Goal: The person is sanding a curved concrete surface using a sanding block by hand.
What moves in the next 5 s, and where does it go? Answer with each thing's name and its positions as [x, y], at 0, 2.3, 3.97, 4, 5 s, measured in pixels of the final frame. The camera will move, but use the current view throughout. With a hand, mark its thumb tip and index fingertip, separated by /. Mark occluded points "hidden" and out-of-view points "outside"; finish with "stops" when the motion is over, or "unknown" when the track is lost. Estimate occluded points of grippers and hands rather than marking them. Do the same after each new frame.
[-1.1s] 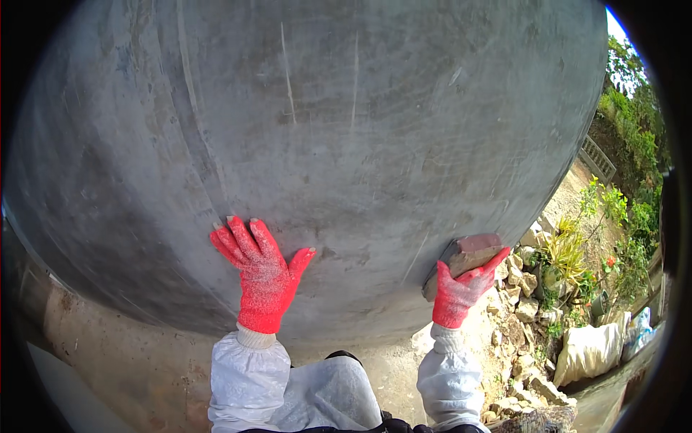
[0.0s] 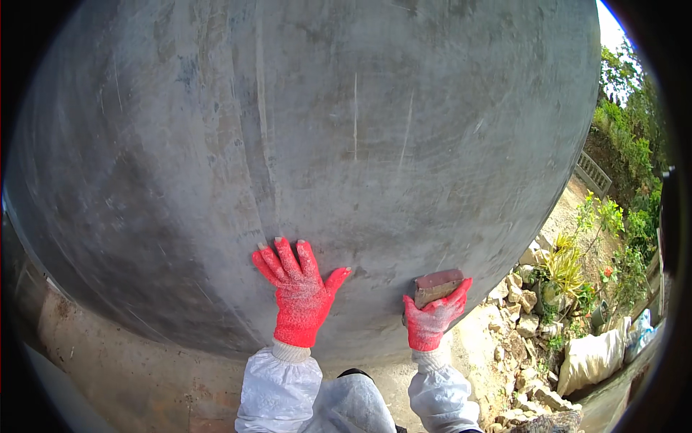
wooden sanding block: [436, 292] [370, 265] [270, 178] [264, 177] [217, 137]
left hand: [342, 268]/[297, 239] [377, 281]/[359, 270] [303, 230]/[255, 204] [299, 226]/[250, 200] [253, 171]/[196, 125]
right hand: [408, 294]/[471, 275] [381, 307]/[398, 262] [408, 233]/[413, 192] [406, 229]/[412, 190] [398, 231]/[401, 198]

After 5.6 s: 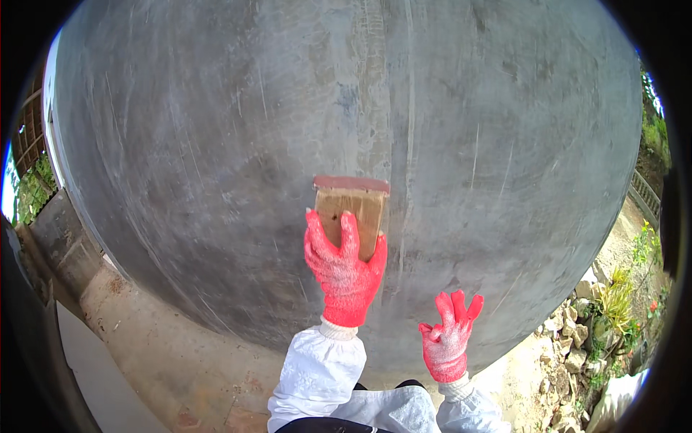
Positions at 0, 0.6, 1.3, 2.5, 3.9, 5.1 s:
wooden sanding block: [349, 216] [332, 222] [331, 297] [368, 252] [406, 313] [472, 261]
left hand: [372, 241]/[338, 213] [365, 253]/[327, 223] [304, 332]/[284, 306] [291, 352]/[275, 328] [346, 357]/[336, 331] [396, 346]/[393, 322]
right hand: [423, 329]/[436, 297] [335, 317]/[348, 288] [323, 309]/[357, 290] [350, 282]/[386, 264] [388, 320]/[423, 301] [444, 280]/[494, 257]

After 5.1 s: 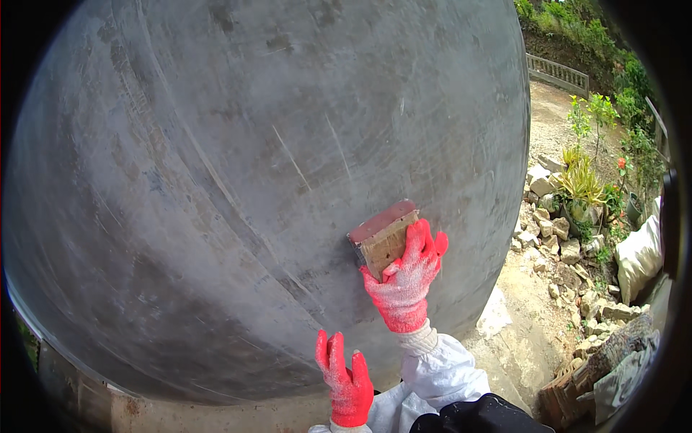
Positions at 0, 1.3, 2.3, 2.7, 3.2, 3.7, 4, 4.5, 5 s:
wooden sanding block: [387, 242] [441, 282] [474, 260] [491, 195] [509, 170] [523, 161] [513, 201] [527, 197] [490, 223]
left hand: [356, 356]/[339, 336] [379, 332]/[362, 313] [381, 261]/[357, 242] [373, 264]/[349, 247] stops
right hand: [371, 273]/[406, 229] [418, 291]/[454, 261] [450, 273]/[490, 244] [470, 223]/[514, 184] [488, 199]/[528, 159] [505, 186]/[542, 149] [496, 216]/[535, 183] [520, 191]/[550, 175] [477, 241]/[510, 207]

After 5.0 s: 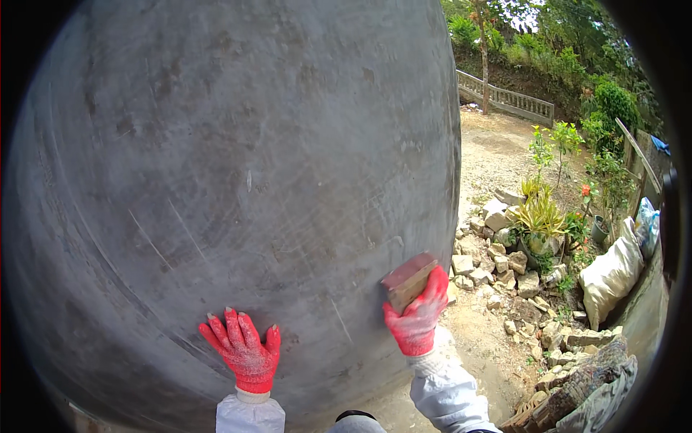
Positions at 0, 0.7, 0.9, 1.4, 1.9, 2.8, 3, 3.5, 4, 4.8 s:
wooden sanding block: [412, 285] [415, 276] [455, 243] [461, 221] [459, 207] [481, 128] [363, 256] [369, 163] [368, 74] outside
left hand: [271, 325]/[241, 309] [268, 329]/[237, 315] [271, 328]/[240, 313] [275, 326]/[245, 312] [278, 326]/[247, 312] [281, 324]/[256, 312] [277, 327]/[252, 313] [275, 331]/[248, 316] [164, 300]/[127, 278] [124, 270]/[93, 242]
right hand: [398, 302]/[435, 268] [407, 291]/[437, 258] [426, 258]/[473, 223] [427, 234]/[481, 194] [431, 220]/[479, 177] [456, 134]/[504, 87] [389, 271]/[379, 239] [388, 201]/[386, 140] [363, 102]/[383, 24] outside

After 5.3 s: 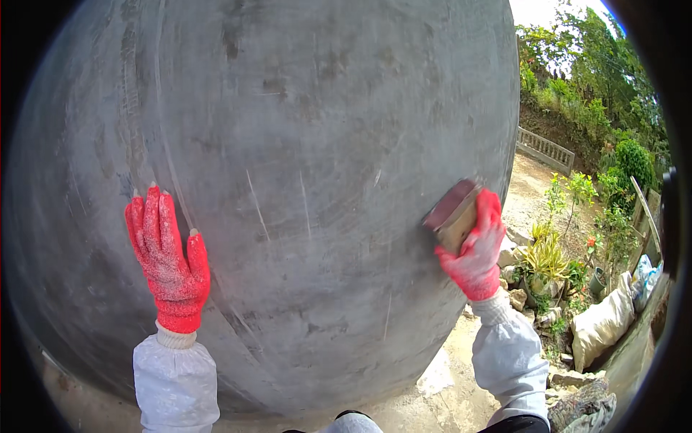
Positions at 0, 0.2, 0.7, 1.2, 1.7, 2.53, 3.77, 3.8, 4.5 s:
wooden sanding block: [457, 219] [496, 219] [497, 223] [497, 226] [510, 169] [353, 299] [460, 65] [443, 66] [236, 322]
left hand: [191, 230]/[168, 192] [182, 228]/[164, 192] [178, 227]/[163, 189] [193, 229]/[171, 192] [203, 229]/[181, 193] [191, 233]/[169, 196] [136, 300]/[110, 273] [137, 299]/[110, 272] [152, 323]/[122, 296]
right hand: [457, 245]/[486, 205] [464, 234]/[508, 200] [457, 269]/[505, 243] [464, 240]/[511, 211] [482, 170]/[529, 131] [343, 322]/[311, 306] [392, 87]/[441, 20] [382, 92]/[429, 18] [248, 315]/[199, 282]

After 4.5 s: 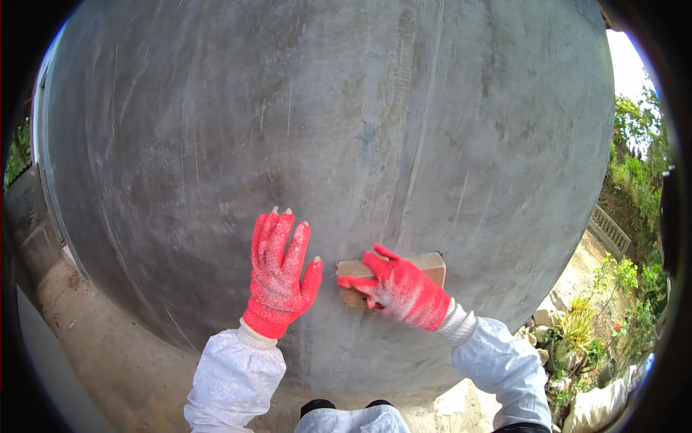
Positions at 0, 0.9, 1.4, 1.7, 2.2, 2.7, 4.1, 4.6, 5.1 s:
wooden sanding block: [389, 280] [498, 127] [493, 114] [360, 243] [326, 252] [289, 241] [429, 260] [552, 243] [559, 259]
left hand: [302, 259]/[297, 224] [251, 291]/[232, 259] [234, 305]/[214, 274] [266, 312]/[250, 280] [283, 321]/[271, 287] [267, 339]/[253, 308] [279, 339]/[271, 308] [344, 260]/[349, 231] [348, 244]/[355, 220]
right hand: [393, 278]/[377, 237] [450, 150]/[486, 102] [451, 131]/[485, 76] [357, 243]/[337, 197] [322, 259]/[291, 215] [285, 241]/[251, 201] [408, 288]/[444, 252] [533, 247]/[573, 237] [536, 260]/[576, 249]

